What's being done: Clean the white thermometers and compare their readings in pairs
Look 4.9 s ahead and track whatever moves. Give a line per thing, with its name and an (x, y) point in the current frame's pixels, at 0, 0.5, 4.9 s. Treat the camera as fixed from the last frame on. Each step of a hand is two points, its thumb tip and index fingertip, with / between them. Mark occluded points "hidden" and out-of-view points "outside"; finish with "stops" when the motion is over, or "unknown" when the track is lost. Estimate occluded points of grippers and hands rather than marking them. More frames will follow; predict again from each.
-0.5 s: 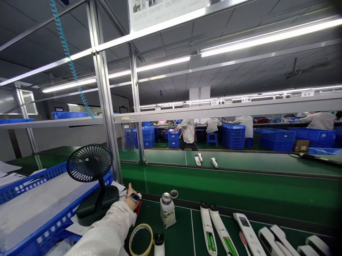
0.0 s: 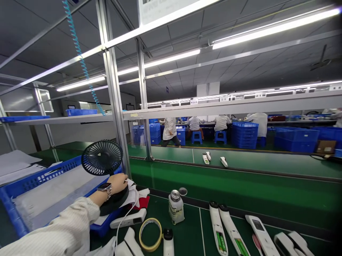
white wiping cloth: hidden (137, 231) (182, 242)
left hand: (128, 181)/(126, 180) (119, 168)/(119, 168) unknown

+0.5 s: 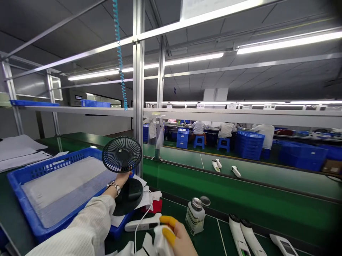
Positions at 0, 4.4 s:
white wiping cloth: (162, 242) outside
right hand: (166, 230)/(162, 220) (236, 246)/(223, 227)

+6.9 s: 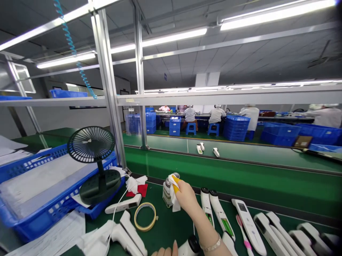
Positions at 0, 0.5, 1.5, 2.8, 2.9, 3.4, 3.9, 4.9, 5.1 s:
white infrared thermometer: (167, 232) (170, 217) (164, 221) (159, 217) (158, 215) (161, 222) (163, 224) (163, 221) (165, 225)
white wiping cloth: (174, 192) (190, 197) (175, 224) (171, 241) outside (184, 215) outside (181, 212) (180, 214)
right hand: (175, 185)/(171, 183) (194, 184)/(184, 178) (182, 224)/(181, 232) (177, 245)/outside outside (186, 215)/(183, 222) outside (186, 230)/(178, 216) (183, 222)/(176, 209)

